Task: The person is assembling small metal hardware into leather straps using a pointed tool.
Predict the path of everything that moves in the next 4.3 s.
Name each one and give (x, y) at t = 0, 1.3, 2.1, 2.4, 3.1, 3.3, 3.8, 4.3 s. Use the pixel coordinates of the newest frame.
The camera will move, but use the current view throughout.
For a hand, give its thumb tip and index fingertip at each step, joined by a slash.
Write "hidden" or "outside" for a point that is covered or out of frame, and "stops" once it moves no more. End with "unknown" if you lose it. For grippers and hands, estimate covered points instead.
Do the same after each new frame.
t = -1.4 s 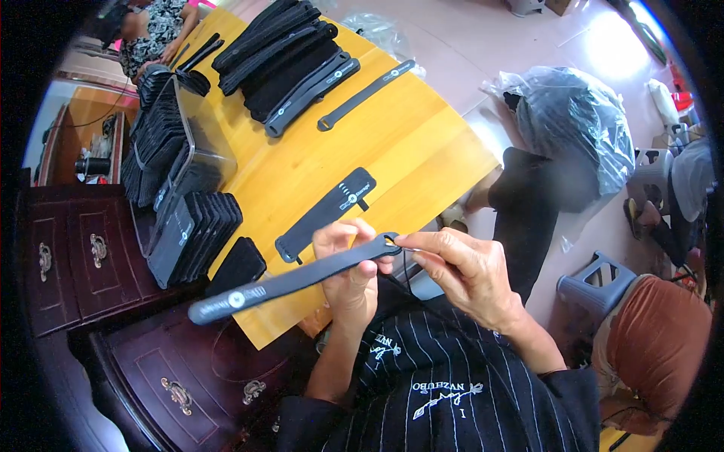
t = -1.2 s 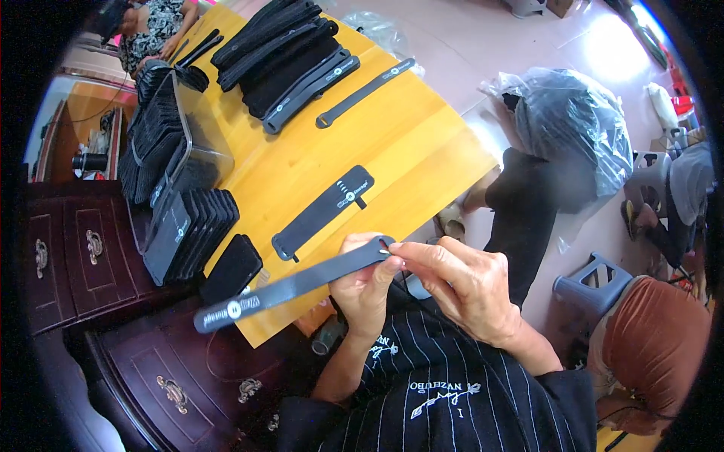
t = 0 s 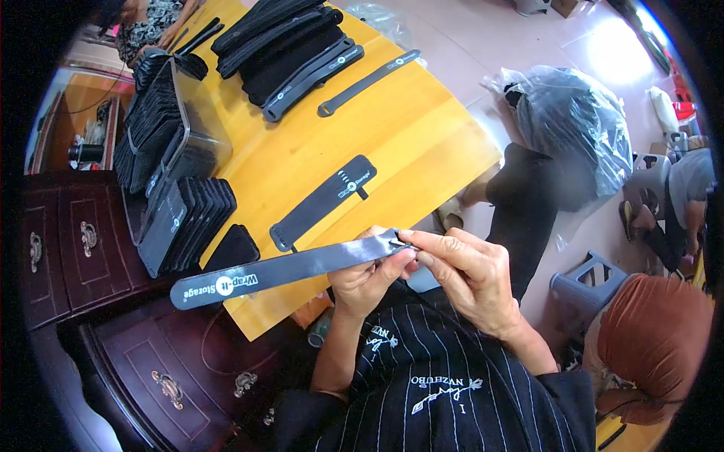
pointed tool with purple handle: (407, 246) (483, 228) (571, 69) (478, 77) (367, 123) (360, 115) (353, 122) (406, 229)
black strap with white logo: (294, 268) (378, 163) (417, 224) (375, 204) (320, 203) (312, 204) (290, 205) (296, 195)
black strap with white logo: hidden hidden (537, 73) (468, 88) (417, 86) (412, 87) (401, 96) (394, 99)
left hand: (407, 248)/(407, 245) (428, 244)/(443, 239) (421, 310)/(418, 326) (390, 281)/(402, 294) (338, 267)/(363, 275) (333, 270)/(358, 277) (325, 261)/(348, 246) (348, 219)/(369, 197)
right hand: (427, 261)/(413, 229) (448, 240)/(448, 236) (557, 61)/(559, 68) (476, 84)/(486, 86) (371, 128)/(381, 121) (360, 121)/(370, 116) (346, 132)/(362, 123) (380, 236)/(391, 231)

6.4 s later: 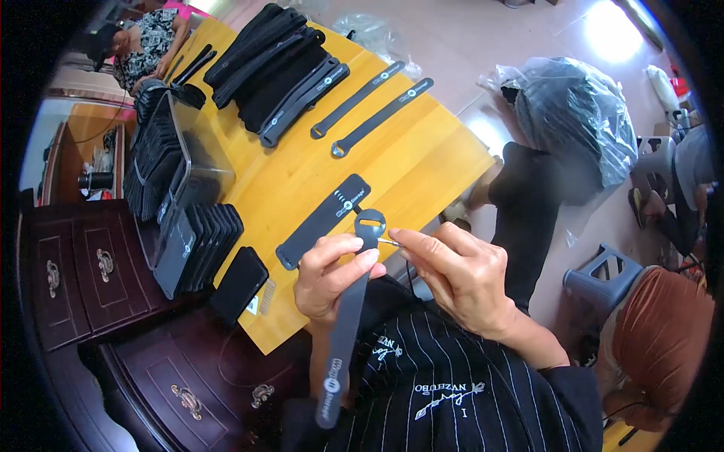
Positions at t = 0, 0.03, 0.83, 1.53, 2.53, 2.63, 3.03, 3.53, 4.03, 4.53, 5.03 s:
pointed tool with purple handle: (398, 244) (400, 243) (394, 231) (408, 241) (409, 255) (409, 256) (409, 262) (402, 261) (386, 251) (429, 265) (520, 132)
black strap with white logo: (348, 322) (353, 320) (391, 308) (363, 319) (300, 265) (299, 274) (296, 250) (303, 240) (311, 240) (339, 216) (495, 291)
left hand: (390, 262)/(379, 252) (390, 263)/(380, 253) (391, 260)/(393, 248) (396, 278)/(389, 260) (387, 256)/(390, 246) (390, 260)/(395, 252) (397, 269)/(401, 268) (394, 259)/(403, 271) (389, 271)/(396, 295) (389, 267)/(394, 296) (488, 359)/(460, 368)
right hand: (418, 252)/(408, 230) (418, 251)/(408, 229) (407, 245)/(399, 222) (411, 253)/(398, 224) (417, 273)/(394, 243) (417, 274)/(397, 248) (420, 267)/(407, 250) (421, 272)/(406, 249) (416, 258)/(395, 237) (405, 304)/(386, 257) (521, 126)/(512, 128)

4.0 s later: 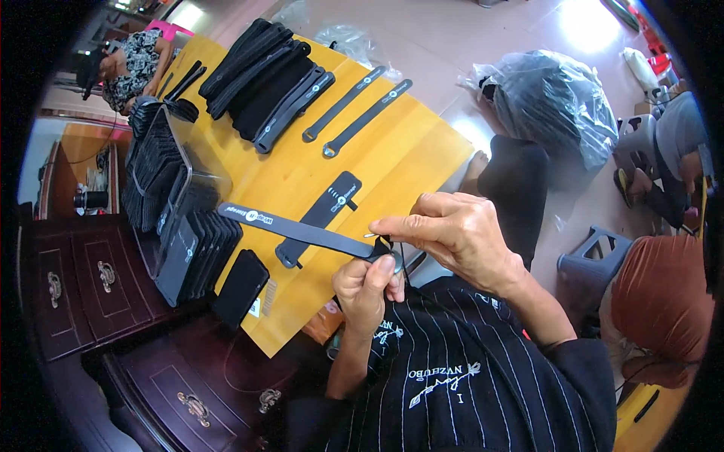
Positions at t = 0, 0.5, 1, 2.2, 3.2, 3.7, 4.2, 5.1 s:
pointed tool with purple handle: (376, 235) (416, 240) (490, 117) (403, 189) hidden hidden (394, 256) (391, 245)
black strap with white logo: (305, 233) (330, 207) (485, 266) (306, 246) (274, 257) (277, 269) (294, 276) (332, 316)
black strap with white logo: hidden hidden (467, 172) (429, 140) (426, 150) stops
left hand: (381, 255)/(390, 279) (380, 250)/(388, 278) (487, 332)/(460, 345) (378, 280)/(377, 285) (294, 280)/(320, 280) (309, 275)/(308, 250) (340, 254)/(337, 239) (367, 255)/(359, 245)
right hand: (405, 239)/(383, 220) (398, 278)/(377, 238) (490, 112)/(482, 115) (403, 192)/(403, 178) outside outside (403, 267)/(399, 252) (403, 250)/(393, 237)

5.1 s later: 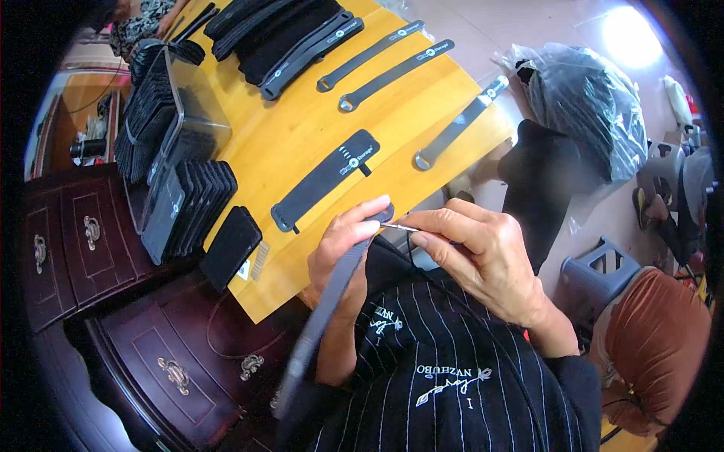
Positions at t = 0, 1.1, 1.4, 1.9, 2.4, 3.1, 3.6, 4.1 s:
pointed tool with purple handle: (409, 229) (381, 217) (384, 227) (387, 227) (362, 232) (354, 223) (423, 227) (486, 174)
black strap with white logo: (328, 303) (380, 293) (381, 305) (327, 322) (259, 256) (270, 238) (294, 193) (346, 166)
left hand: (378, 234)/(370, 222) (358, 237)/(374, 231) (362, 249)/(374, 241) (373, 259)/(374, 249) (367, 238)/(365, 231) (365, 247)/(370, 260) (371, 236)/(381, 238) (435, 216)/(432, 243)
right hand: (423, 238)/(413, 219) (394, 231)/(387, 210) (396, 240)/(378, 228) (406, 241)/(385, 215) (394, 256)/(375, 222) (397, 232)/(378, 211) (388, 242)/(390, 229) (445, 185)/(451, 188)

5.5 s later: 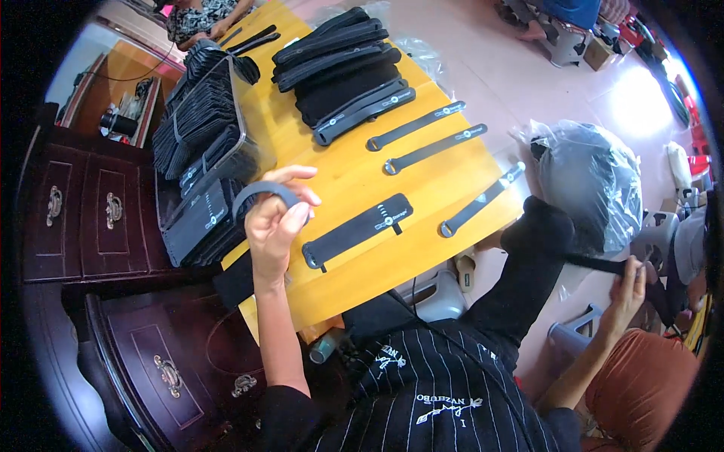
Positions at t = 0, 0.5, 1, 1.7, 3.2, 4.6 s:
pointed tool with purple handle: (641, 267) (575, 276) (556, 291) (516, 304) (452, 269) (444, 209)
black strap with white logo: (260, 188) (292, 106) (295, 156) (284, 178) (288, 184) (288, 184)
black strap with white logo: (590, 262) (528, 287) (507, 303) (458, 321) (374, 290) (366, 251)
left hand: (298, 205)/(298, 221) (285, 124)/(312, 121) (299, 190)/(300, 196) (290, 201)/(284, 202) (330, 293)/(337, 281) (320, 275)/(314, 270)
right hand: (631, 263)/(627, 259) (564, 269)/(560, 277) (538, 287)/(539, 297) (493, 306)/(495, 310) (429, 287)/(439, 282) (423, 223)/(437, 222)

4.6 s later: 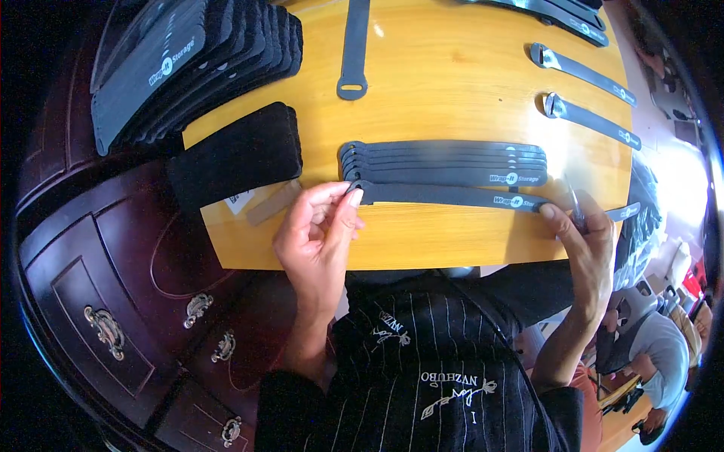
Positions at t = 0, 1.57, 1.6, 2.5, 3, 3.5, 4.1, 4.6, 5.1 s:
pointed tool with purple handle: (577, 210) (557, 189) (557, 187) (550, 185) (561, 181) (504, 167) (583, 229) (553, 245) (551, 240)
black strap with white logo: (617, 214) (617, 214) (617, 214) (617, 214) (617, 214) (617, 214) (602, 221) (546, 252) (464, 242)
black strap with white logo: (450, 197) (446, 188) (446, 188) (446, 188) (447, 182) (442, 179) (450, 180) stops
left hand: (355, 198)/(346, 186) (347, 188)/(336, 191) (345, 188)/(334, 192) (347, 188)/(335, 192) (349, 184)/(342, 187) (392, 183)/(388, 179) (549, 242)/(556, 213) (502, 249)/(504, 241) (365, 239)/(365, 229)
right hand: (546, 208)/(552, 210) (539, 190)/(547, 199) (537, 189)/(547, 198) (534, 186)/(546, 195) (535, 184)/(544, 186) (482, 175)/(505, 176) (568, 230)/(577, 213) (542, 249)/(553, 239) (537, 246)/(549, 240)

